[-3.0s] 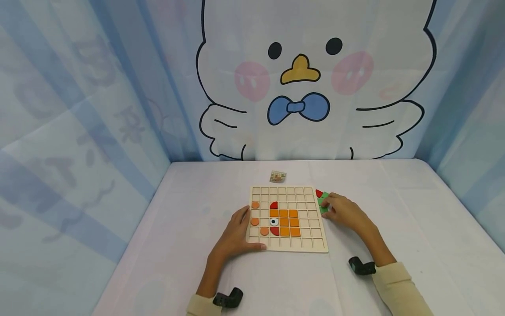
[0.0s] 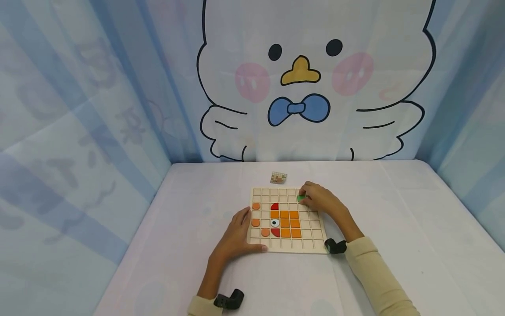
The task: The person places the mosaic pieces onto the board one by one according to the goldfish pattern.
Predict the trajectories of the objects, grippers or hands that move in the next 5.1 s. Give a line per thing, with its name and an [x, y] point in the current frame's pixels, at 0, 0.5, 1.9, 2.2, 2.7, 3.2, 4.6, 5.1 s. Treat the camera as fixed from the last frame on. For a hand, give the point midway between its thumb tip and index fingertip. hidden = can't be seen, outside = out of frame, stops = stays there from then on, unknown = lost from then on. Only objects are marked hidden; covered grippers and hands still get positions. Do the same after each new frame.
green square tile: hidden hidden [327, 197] [327, 196] [323, 195] [308, 201] [302, 206] [302, 207]
right hand: [301, 198] [306, 195] [328, 197] [329, 197] [324, 195] [310, 201] [303, 206] [303, 206]

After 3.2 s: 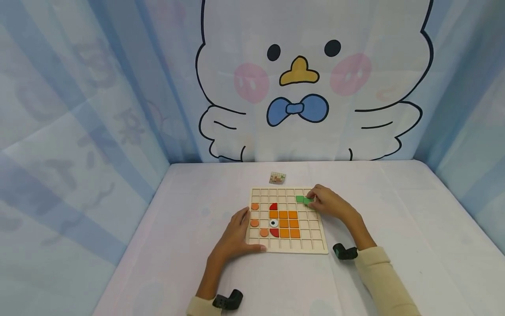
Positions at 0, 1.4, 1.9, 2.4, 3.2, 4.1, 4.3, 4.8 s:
green square tile: hidden hidden hidden hidden [321, 203] [320, 202] [315, 203] [311, 205]
right hand: [309, 201] [301, 206] [302, 206] [315, 203] [321, 205] [319, 202] [315, 204] [310, 206]

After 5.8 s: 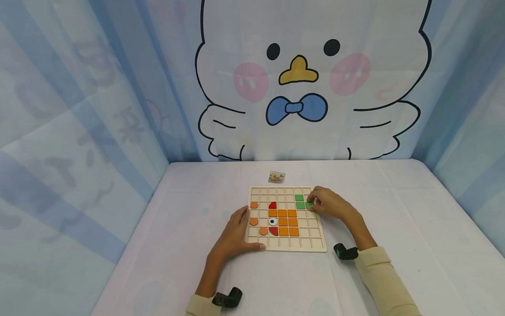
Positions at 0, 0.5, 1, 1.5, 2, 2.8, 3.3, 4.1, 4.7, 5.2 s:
red quarter-circle tile: [317, 193] [317, 193] [317, 193] [318, 193] [320, 195] [322, 195] [322, 196] [316, 213] [307, 227] [304, 229]
right hand: [309, 205] [310, 203] [320, 195] [318, 195] [321, 194] [319, 197] [319, 199] [313, 215] [304, 229] [301, 232]

